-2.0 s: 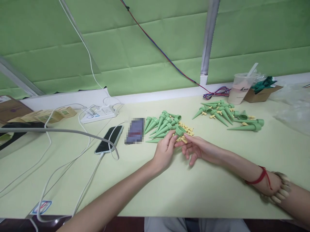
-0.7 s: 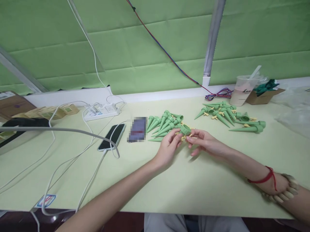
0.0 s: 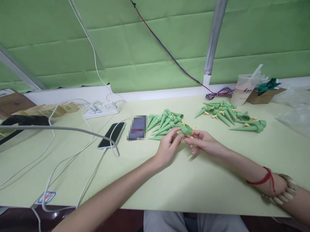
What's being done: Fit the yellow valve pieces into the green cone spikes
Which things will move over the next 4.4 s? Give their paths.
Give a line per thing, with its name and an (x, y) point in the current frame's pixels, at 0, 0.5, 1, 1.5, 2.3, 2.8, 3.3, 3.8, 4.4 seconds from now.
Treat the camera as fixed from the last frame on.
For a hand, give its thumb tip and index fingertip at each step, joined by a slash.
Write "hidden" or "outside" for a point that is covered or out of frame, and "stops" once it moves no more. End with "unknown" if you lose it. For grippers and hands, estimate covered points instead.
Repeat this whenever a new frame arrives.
green cone spike: (186, 130) (184, 129) (184, 130) (180, 128) (180, 127) (182, 128) (183, 128) (183, 128) (164, 121)
left hand: (183, 135)/(184, 132) (183, 134)/(183, 134) (184, 135)/(184, 134) (180, 132)/(181, 133) (181, 131)/(180, 137) (182, 132)/(182, 134) (182, 133)/(183, 132) (182, 132)/(183, 133) (166, 123)/(166, 117)
right hand: (185, 139)/(186, 140) (184, 138)/(188, 136) (187, 137)/(187, 134) (186, 133)/(181, 138) (186, 135)/(182, 137) (186, 137)/(187, 139) (186, 136)/(184, 138) (189, 136)/(191, 140) (189, 132)/(187, 123)

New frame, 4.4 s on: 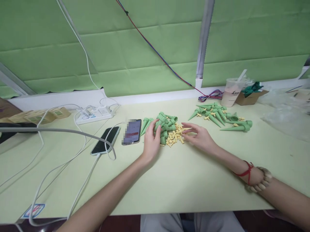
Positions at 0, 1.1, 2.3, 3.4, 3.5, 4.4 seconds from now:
left hand: (160, 127)/(160, 120) (159, 130)/(158, 121) (152, 144)/(147, 146) (148, 146)/(148, 145) stops
right hand: (182, 134)/(181, 125) (198, 130)/(192, 125) (199, 139)/(207, 130) (199, 138)/(208, 129) (198, 138)/(212, 127) (203, 132)/(216, 123)

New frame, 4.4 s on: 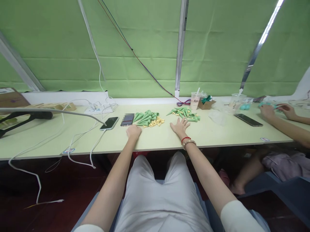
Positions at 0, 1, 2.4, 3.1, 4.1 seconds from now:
right hand: (172, 123)/(180, 118) (175, 123)/(179, 118) (175, 124)/(180, 121) (175, 124)/(182, 123) (173, 123)/(174, 121)

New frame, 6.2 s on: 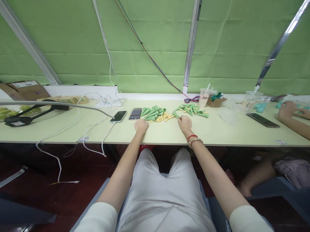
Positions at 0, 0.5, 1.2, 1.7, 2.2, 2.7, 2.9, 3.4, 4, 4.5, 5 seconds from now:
green cone spike: (176, 115) (177, 115) (179, 115) (181, 115) (182, 113) (181, 113) (181, 113) (179, 115) (180, 115) stops
right hand: (179, 118)/(180, 120) (180, 119)/(180, 120) (182, 117)/(182, 118) (182, 118)/(182, 116) (184, 117)/(182, 113) (179, 115)/(181, 116) (179, 116)/(182, 116) (181, 119)/(182, 120) (181, 117)/(182, 121) (184, 116)/(182, 122) (184, 116)/(183, 116)

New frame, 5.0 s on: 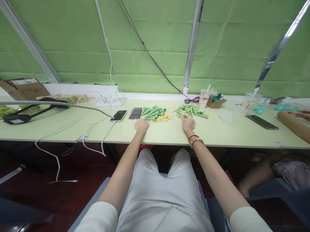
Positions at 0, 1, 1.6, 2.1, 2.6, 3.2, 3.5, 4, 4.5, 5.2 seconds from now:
green cone spike: (181, 113) (168, 120) (167, 124) (167, 125) (167, 126) (169, 125) (168, 125) (169, 123) (165, 120) (164, 120)
left hand: (145, 122)/(143, 122) (165, 119)/(163, 118) (165, 117)/(167, 119) (168, 119)/(169, 121) (168, 121)/(169, 123) (171, 123)/(172, 121) (170, 123)/(170, 119) (170, 122)/(171, 124) (167, 119)/(166, 115) (167, 120)/(165, 115)
right hand: (184, 116)/(183, 116) (177, 118)/(174, 121) (171, 116)/(171, 124) (170, 119)/(174, 126) (172, 121)/(176, 127) (174, 120)/(176, 126) (174, 119)/(175, 126) (171, 121)/(170, 129) (168, 119)/(168, 123) (167, 122)/(169, 124)

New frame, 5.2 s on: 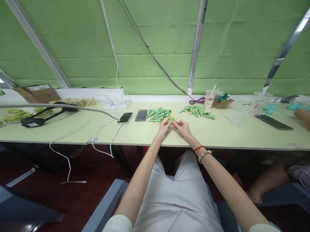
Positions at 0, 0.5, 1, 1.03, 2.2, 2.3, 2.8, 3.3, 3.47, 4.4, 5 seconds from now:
left hand: (173, 121)/(171, 116) (172, 120)/(171, 117) (173, 120)/(173, 120) (173, 120)/(173, 120) (172, 119)/(174, 124) stops
right hand: (173, 123)/(176, 124) (173, 123)/(175, 125) (174, 122)/(175, 124) (174, 122)/(176, 124) (176, 120)/(175, 122) (175, 120)/(175, 122) (174, 121)/(176, 122) (176, 120)/(176, 121) (176, 121)/(177, 120) (176, 120)/(178, 117) (175, 120)/(178, 117)

